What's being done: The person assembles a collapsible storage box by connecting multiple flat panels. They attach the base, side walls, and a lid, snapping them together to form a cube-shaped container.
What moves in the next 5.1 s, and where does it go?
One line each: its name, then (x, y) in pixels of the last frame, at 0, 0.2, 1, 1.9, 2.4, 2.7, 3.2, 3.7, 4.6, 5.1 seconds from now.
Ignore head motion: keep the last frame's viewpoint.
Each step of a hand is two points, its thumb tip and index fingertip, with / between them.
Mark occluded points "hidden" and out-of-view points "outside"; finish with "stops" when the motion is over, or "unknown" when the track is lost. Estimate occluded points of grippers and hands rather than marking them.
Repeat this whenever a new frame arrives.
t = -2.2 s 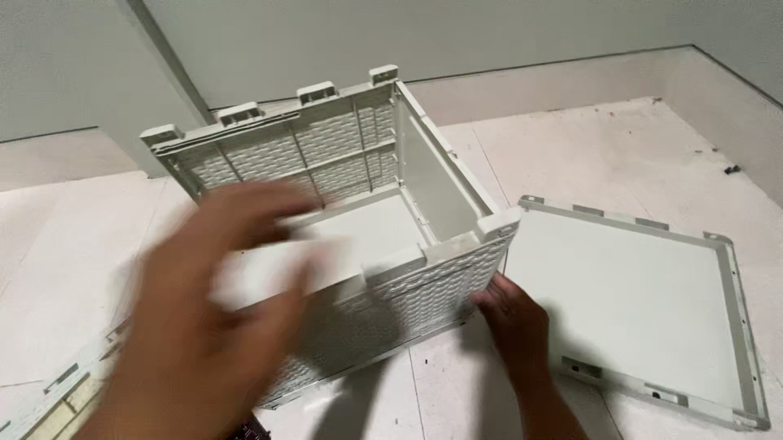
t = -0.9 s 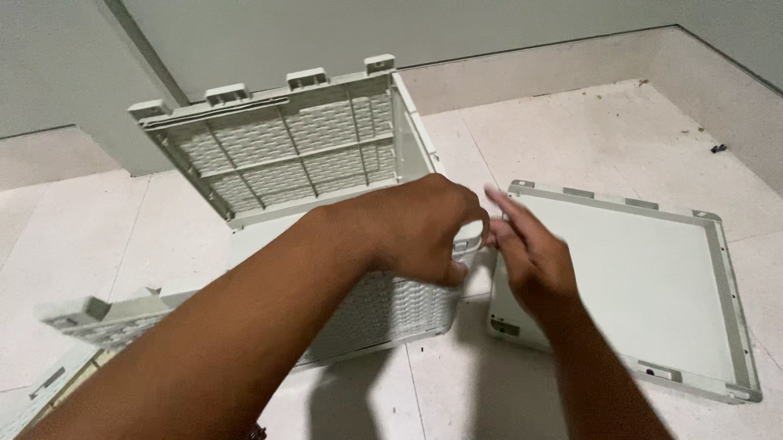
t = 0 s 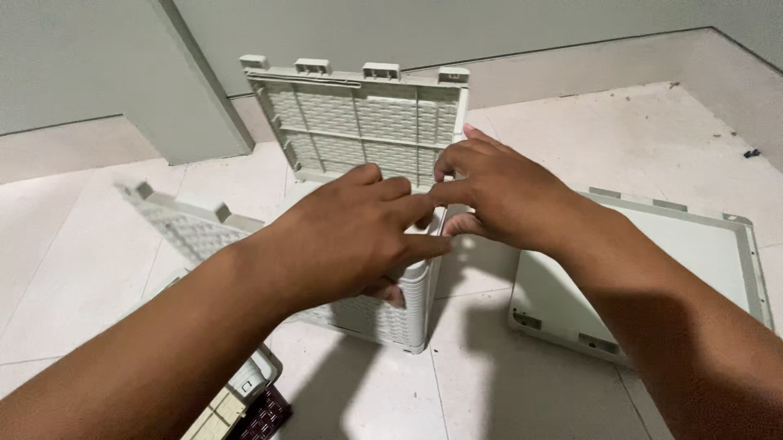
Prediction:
gray woven plastic box body: (336, 202) (339, 200) (335, 198) (340, 195) (341, 191) (361, 188) (324, 196) (325, 187) (407, 189) (404, 186)
left hand: (393, 310)/(453, 251) (350, 304)/(408, 253) (332, 327)/(235, 235) (309, 331)/(331, 333) (322, 324)/(339, 320) (310, 321)/(327, 320) (256, 300)/(231, 242) (254, 288)/(251, 265) (260, 245)/(231, 223) (269, 252)/(275, 252)
right hand: (449, 243)/(420, 208) (421, 257)/(405, 217) (346, 268)/(352, 231) (229, 279)/(223, 184) (239, 290)/(225, 197) (242, 225)/(243, 201) (338, 286)/(331, 256) (245, 218)/(266, 148) (363, 236)/(354, 193) (349, 247)/(344, 194)

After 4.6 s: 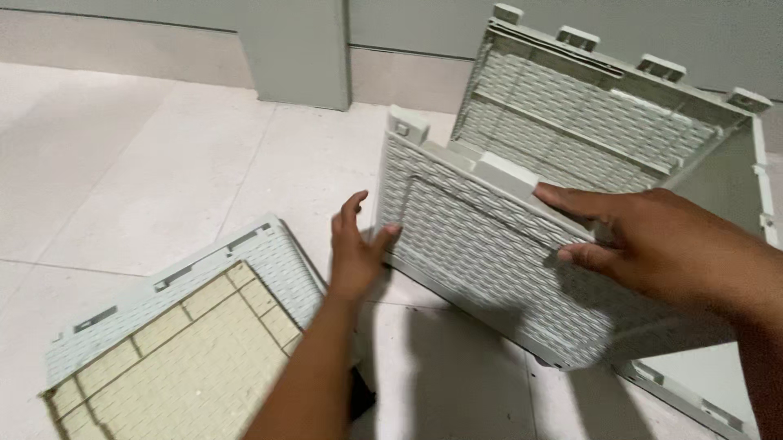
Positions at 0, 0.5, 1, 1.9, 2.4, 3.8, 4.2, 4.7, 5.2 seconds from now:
gray woven plastic box body: (569, 202) (559, 197) (559, 191) (540, 212) (538, 208) (534, 201) stops
beige woven door panel: (190, 379) (190, 379) (190, 379) (190, 379) (190, 379) (190, 379) (190, 379) (188, 415) (219, 319)
left hand: (397, 222)/(363, 189) (392, 231)/(390, 230) (392, 230)/(390, 218) (569, 239)/(555, 186) (410, 173)/(384, 148) (249, 259)/(274, 237) (138, 350)/(151, 327) (85, 421)/(49, 413) (57, 361)/(25, 333)
right hand: (571, 253)/(552, 198) (549, 261)/(540, 196) (536, 261)/(531, 195) (677, 269)/(674, 243) (698, 297)/outside (493, 290)/(492, 242) (306, 321)/(311, 298) (284, 335)/(292, 317) (306, 268)/(318, 257)

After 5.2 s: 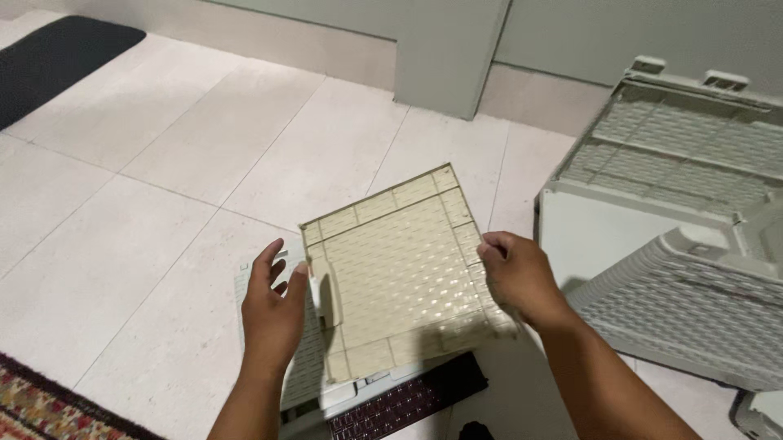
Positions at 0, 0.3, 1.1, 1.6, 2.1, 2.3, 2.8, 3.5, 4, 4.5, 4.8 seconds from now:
gray woven plastic box body: (673, 232) (673, 232) (673, 232) (673, 232) (673, 232) (673, 232) (673, 232) (774, 222) outside outside outside
beige woven door panel: (404, 271) (421, 253) (458, 202) (562, 144) (636, 143) (610, 158) (543, 151) (583, 156) (640, 182) (716, 218) (735, 220)
left hand: (301, 272)/(278, 248) (275, 259)/(274, 248) (505, 285)/(430, 196) (616, 249)/(564, 178) (457, 229)/(446, 232) (464, 237)/(465, 234) (509, 231)/(518, 225) (544, 238)/(555, 236) (591, 269)/(608, 265) (667, 321)/(706, 329) (710, 322)/(742, 316)
right hand: (482, 245)/(485, 240) (527, 218)/(524, 216) (530, 228)/(476, 217) (607, 154)/(598, 167) (716, 36)/(684, 76) (688, 45)/(663, 93) (688, 120)/(657, 131) (668, 262)/(737, 260) (765, 298)/outside outside outside

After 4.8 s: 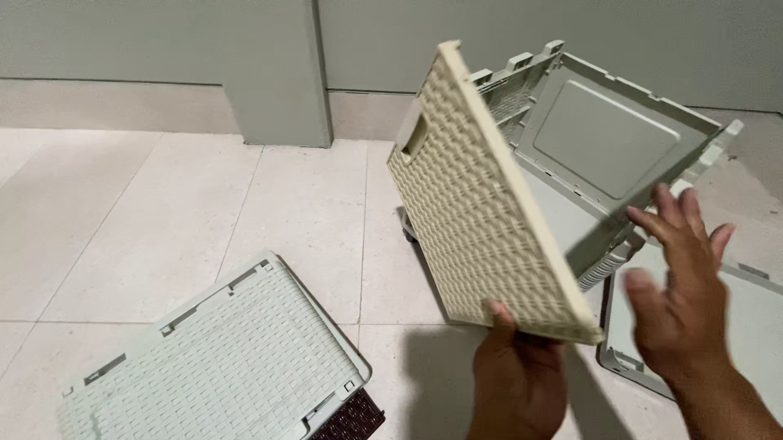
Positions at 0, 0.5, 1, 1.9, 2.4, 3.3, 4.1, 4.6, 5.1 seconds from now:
beige woven door panel: (477, 208) (469, 198) (461, 200) (452, 238) (444, 254) (438, 283) (438, 276) (441, 275) (435, 274)
gray tray-shaped lid panel: (728, 336) (728, 336) (728, 336) (728, 336) (728, 336) (728, 336) (728, 336) outside outside
left hand: (486, 303)/(514, 287) (482, 296)/(503, 283) (417, 300)/(453, 302) (447, 309)/(477, 321) (443, 311)/(466, 325) (322, 293)/(319, 269) (321, 274)/(313, 258) (328, 265)/(344, 252) (312, 265)/(332, 254)
right hand: (622, 267)/(636, 219) (525, 226)/(537, 173) (511, 168)/(498, 132) (499, 200)/(489, 175) (494, 219)/(485, 201) (498, 255)/(493, 244) (750, 357)/(742, 356) (713, 389)/(686, 396) (690, 386)/(676, 390)

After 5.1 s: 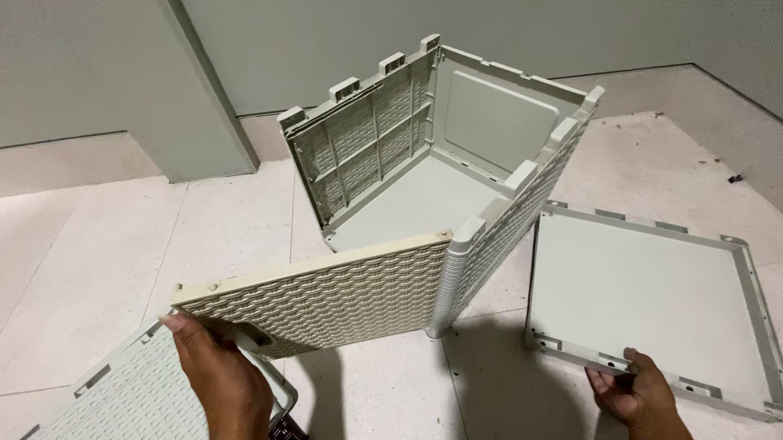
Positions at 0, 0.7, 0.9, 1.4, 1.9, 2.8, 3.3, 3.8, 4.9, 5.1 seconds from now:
beige woven door panel: (324, 297) (313, 298) (309, 301) (322, 297) (337, 297) (341, 293) (330, 294) (339, 293) stops
gray tray-shaped lid panel: (648, 303) (703, 273) (744, 227) outside (724, 128) (514, 108) (478, 114) (476, 111) (470, 118) (468, 119)
left hand: (164, 320)/(210, 298) (159, 316)/(202, 292) (158, 319)/(195, 290) (185, 302)/(217, 294) (204, 296)/(235, 290) (220, 294)/(248, 281) (210, 293)/(236, 276) (220, 294)/(241, 282) stops
right hand: (628, 351)/(619, 357) (708, 350)/(693, 355) outside/(759, 318) outside outside (608, 104)/(603, 135) (560, 104)/(561, 136) (560, 105)/(559, 138) (563, 115)/(565, 158) (564, 115)/(563, 152)

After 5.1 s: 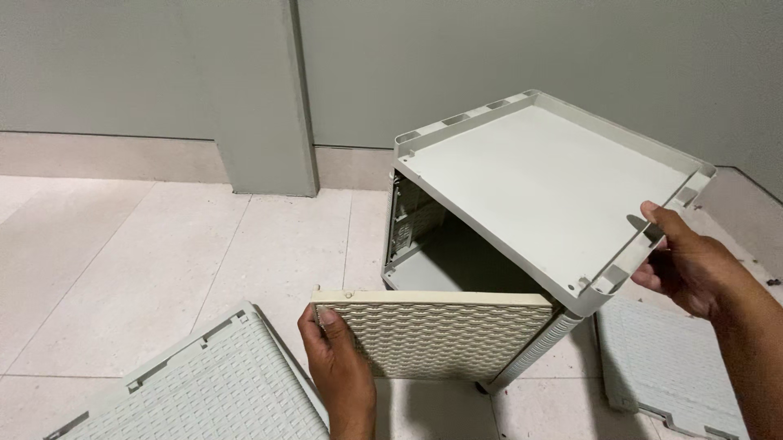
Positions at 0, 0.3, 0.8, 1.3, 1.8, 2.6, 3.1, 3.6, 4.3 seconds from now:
beige woven door panel: (431, 335) (429, 334) (428, 333) (428, 335) (428, 325) stops
gray tray-shaped lid panel: (553, 193) (551, 192) (549, 194) (553, 193) (532, 190) (528, 189) (532, 189) (540, 189) (534, 193)
left hand: (325, 311)/(329, 303) (326, 313)/(329, 306) (329, 307)/(329, 300) (327, 306)/(325, 298) (332, 304)/(328, 289) (339, 301)/(330, 284) (338, 296)/(330, 282) (328, 299)/(330, 286) (330, 296)/(341, 282)
right hand: (653, 210)/(645, 241) (646, 201)/(634, 241) (659, 199)/(638, 242) (570, 223)/(589, 205) (448, 218)/(427, 167) (448, 207)/(413, 166) (436, 206)/(426, 170) (610, 283)/(599, 243) (589, 324)/(588, 277)

